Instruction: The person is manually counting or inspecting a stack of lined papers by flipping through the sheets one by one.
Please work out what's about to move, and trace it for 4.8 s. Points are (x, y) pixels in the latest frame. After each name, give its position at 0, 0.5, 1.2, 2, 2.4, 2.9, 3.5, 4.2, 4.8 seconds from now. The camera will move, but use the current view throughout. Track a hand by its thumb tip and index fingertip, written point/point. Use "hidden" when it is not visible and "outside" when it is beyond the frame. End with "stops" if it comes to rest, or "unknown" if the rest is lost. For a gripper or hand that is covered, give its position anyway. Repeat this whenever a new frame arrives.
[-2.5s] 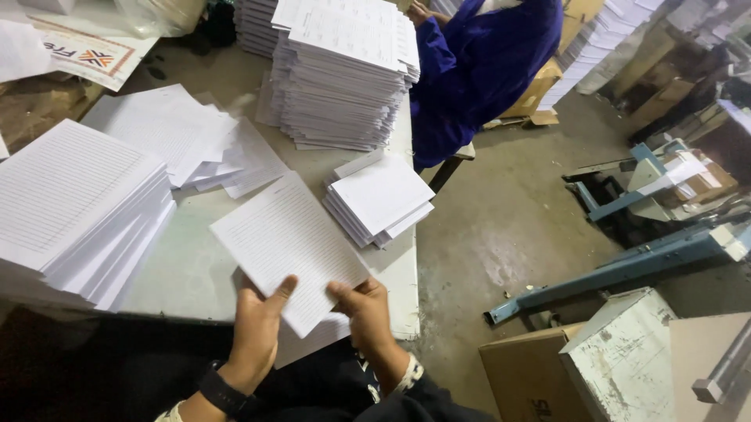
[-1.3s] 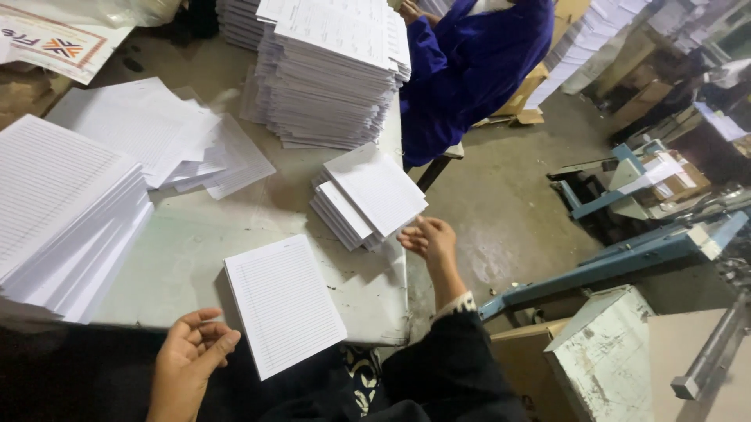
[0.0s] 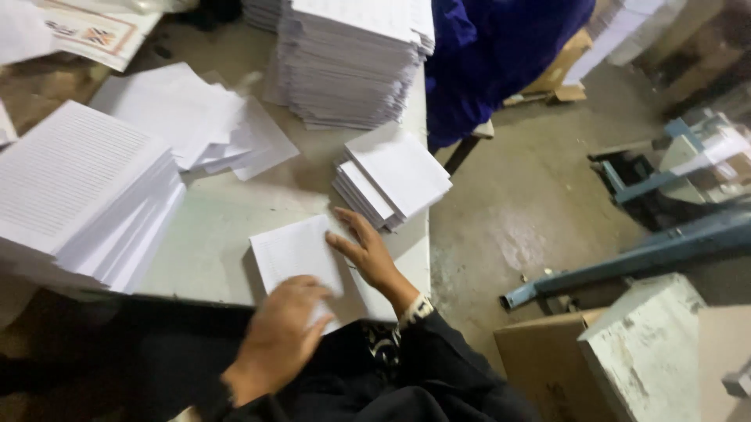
left hand: (330, 318)/(333, 293) (347, 313)/(345, 282) (340, 312)/(346, 277) (350, 309)/(339, 267) (345, 311)/(344, 278) (319, 296)/(322, 271) (321, 280)/(318, 273) (300, 362)/(277, 348) (300, 358)/(275, 336)
right hand: (330, 237)/(335, 211) (313, 218)/(309, 207) (302, 283)/(287, 282) (326, 255)/(303, 229) (354, 293)/(357, 279) (357, 310)/(369, 320) (357, 313)/(371, 326) (363, 320)/(361, 305) (357, 323)/(360, 301)

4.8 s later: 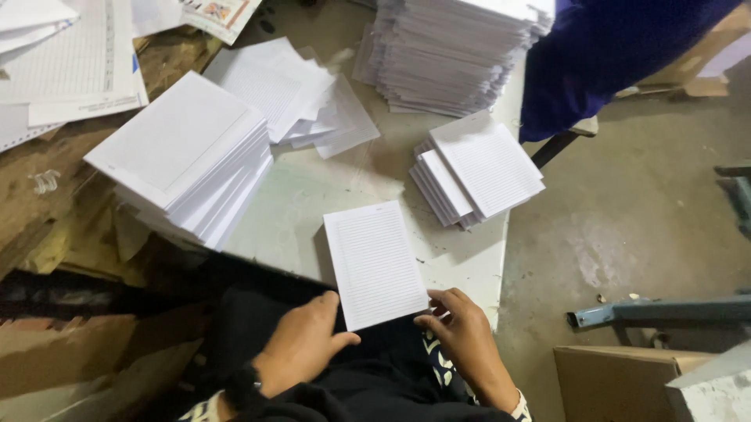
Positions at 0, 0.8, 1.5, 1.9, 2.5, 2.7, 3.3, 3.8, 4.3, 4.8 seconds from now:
left hand: (357, 340)/(336, 314) (340, 258)/(314, 225) (354, 256)/(359, 239) (384, 262)/(385, 251) (385, 263)/(379, 255) (385, 264)/(380, 255) (385, 264)/(379, 257) (384, 264)/(377, 255) (379, 258)/(378, 252) (369, 248)/(372, 245)
right hand: (417, 319)/(422, 297) (395, 250)/(407, 215) (423, 298)/(428, 293) (419, 301)/(429, 311) (422, 301)/(432, 314) (422, 301)/(431, 316) (413, 301)/(427, 317) (416, 302)/(433, 316) (407, 307)/(426, 316) (401, 312)/(420, 321)

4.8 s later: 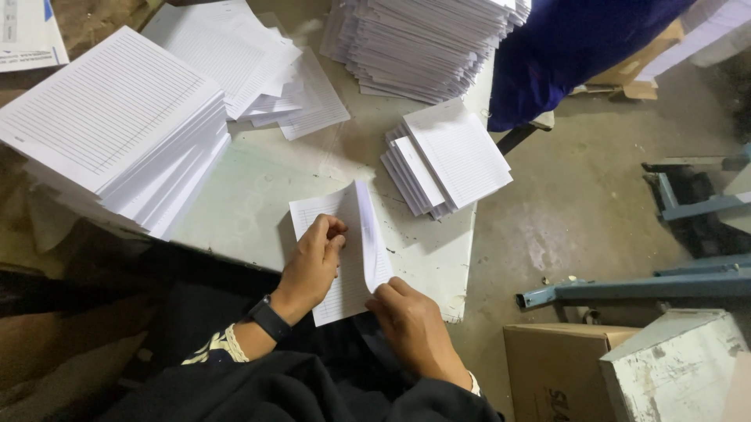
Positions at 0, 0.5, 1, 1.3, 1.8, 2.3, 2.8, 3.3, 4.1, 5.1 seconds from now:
left hand: (340, 238)/(343, 235) (355, 242)/(336, 231) (371, 254)/(336, 225) (371, 257)/(335, 226) (368, 258)/(333, 223) (366, 256)/(325, 232) (354, 253)/(343, 220) (366, 245)/(342, 238) (348, 242)/(342, 232) (353, 245)/(310, 198)
right hand: (372, 304)/(392, 313) (382, 302)/(398, 311) (380, 315)/(386, 318) (387, 308)/(386, 315) (385, 303)/(384, 315) (385, 304)/(386, 316) (389, 304)/(388, 316) stops

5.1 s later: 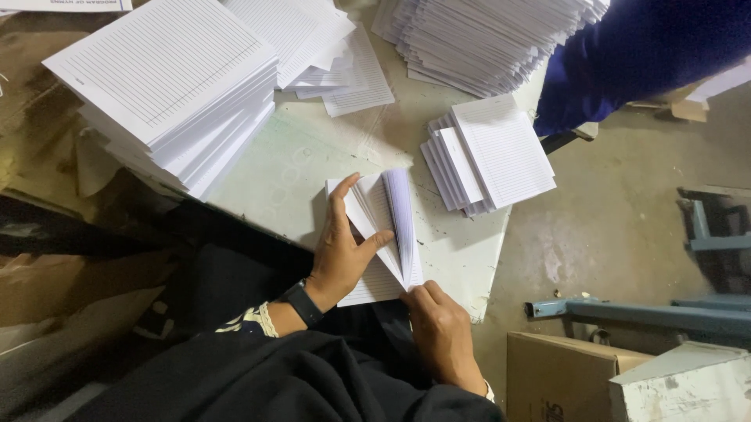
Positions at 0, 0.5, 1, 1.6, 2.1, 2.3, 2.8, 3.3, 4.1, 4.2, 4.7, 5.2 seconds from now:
left hand: (390, 232)/(354, 178) (402, 237)/(377, 218) (399, 236)/(375, 217) (406, 239)/(380, 220) (401, 238)/(377, 218) (390, 233)/(353, 178) (403, 238)/(380, 216) (398, 236)/(376, 213) (401, 235)/(379, 214) (400, 235)/(378, 213) (382, 229)/(380, 209) (400, 235)/(378, 211)

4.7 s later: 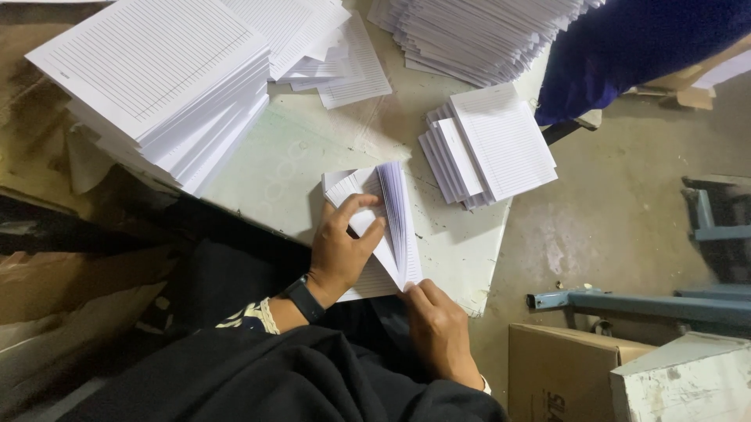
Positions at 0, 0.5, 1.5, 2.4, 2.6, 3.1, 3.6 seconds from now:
left hand: (380, 223)/(377, 202) (398, 228)/(375, 205) (398, 231)/(377, 203) (396, 226)/(376, 198) (396, 230)/(376, 198) (385, 226)/(373, 192) (376, 222)/(334, 164)
right hand: (408, 291)/(407, 296) (411, 292)/(410, 296) (411, 292)/(408, 295) (409, 292)/(407, 297) (414, 293)/(407, 296) (411, 292)/(408, 298) (390, 301)/(411, 253)

